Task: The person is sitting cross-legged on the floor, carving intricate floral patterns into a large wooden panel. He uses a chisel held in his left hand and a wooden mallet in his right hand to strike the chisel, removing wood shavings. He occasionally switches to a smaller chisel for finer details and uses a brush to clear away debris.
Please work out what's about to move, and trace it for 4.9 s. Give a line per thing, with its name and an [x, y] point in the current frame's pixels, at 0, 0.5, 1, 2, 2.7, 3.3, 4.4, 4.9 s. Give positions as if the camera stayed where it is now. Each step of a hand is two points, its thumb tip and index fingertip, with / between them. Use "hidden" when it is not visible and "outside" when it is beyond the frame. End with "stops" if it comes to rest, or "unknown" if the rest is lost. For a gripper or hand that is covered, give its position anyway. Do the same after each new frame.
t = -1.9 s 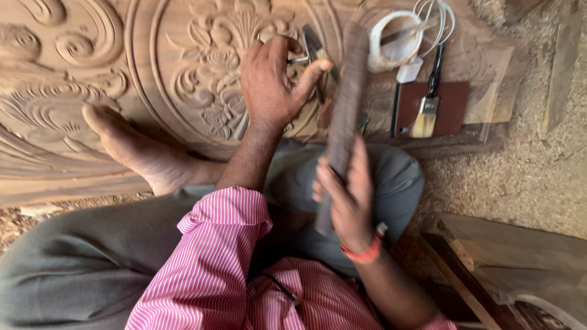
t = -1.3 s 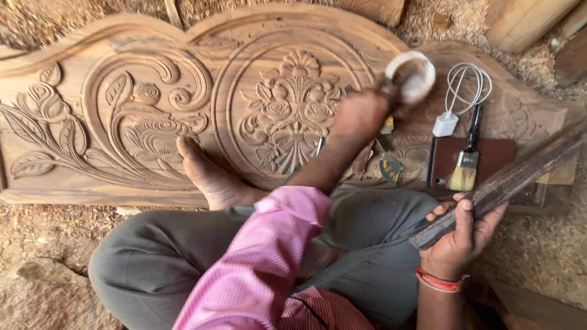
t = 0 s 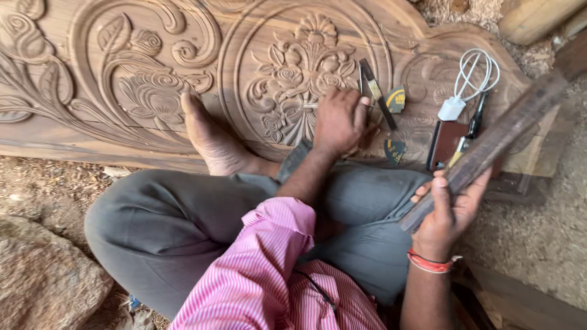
long dark wooden mallet stick: [495, 139] [430, 122] [392, 121] [352, 120] [352, 127] [369, 137] [369, 134] [345, 142]
slim steel carving chisel: [338, 105] [312, 94] [315, 89] [311, 94] stops
left hand: [366, 103]/[360, 103] [337, 82]/[333, 85] [336, 79]/[332, 79] [338, 85]/[334, 87] [340, 89]/[335, 91] [343, 92]/[338, 95] [341, 97]/[336, 100] [341, 99]/[335, 103]
right hand: [438, 180]/[488, 156] [385, 169]/[435, 140] [359, 151]/[407, 123] [330, 142]/[366, 118] [331, 147]/[363, 128] [345, 149]/[380, 142] [348, 151]/[379, 141] [324, 154]/[355, 140]

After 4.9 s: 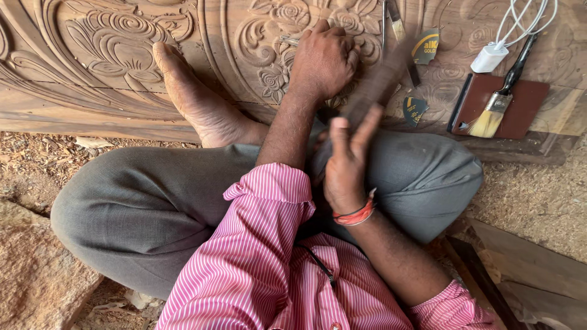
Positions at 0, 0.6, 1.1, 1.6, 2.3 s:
long dark wooden mallet stick: [365, 103] [379, 95] [405, 88] [360, 77] [440, 75]
slim steel carving chisel: [321, 42] [319, 41] [317, 40] [315, 38] [335, 30]
left hand: [358, 45]/[348, 49] [356, 42]/[347, 47] [356, 38]/[348, 44] [353, 30]/[349, 32] [372, 35]/[361, 31]
right hand: [341, 119]/[375, 100] [355, 123]/[390, 102] [358, 124]/[406, 108] [346, 123]/[396, 99] [402, 106]/[456, 83]

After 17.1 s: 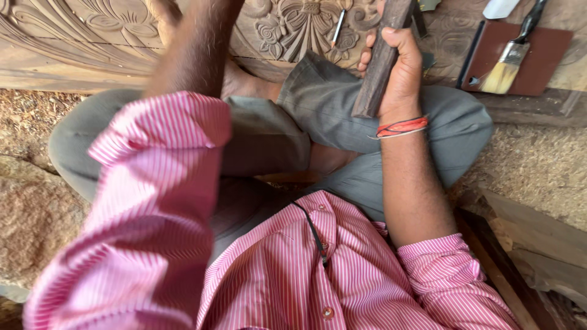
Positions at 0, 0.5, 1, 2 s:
long dark wooden mallet stick: [387, 46] [385, 36] [381, 34] [380, 29]
right hand: [393, 29]/[381, 7] [388, 27]/[376, 8] [386, 22]/[373, 3] [380, 28]/[368, 34]

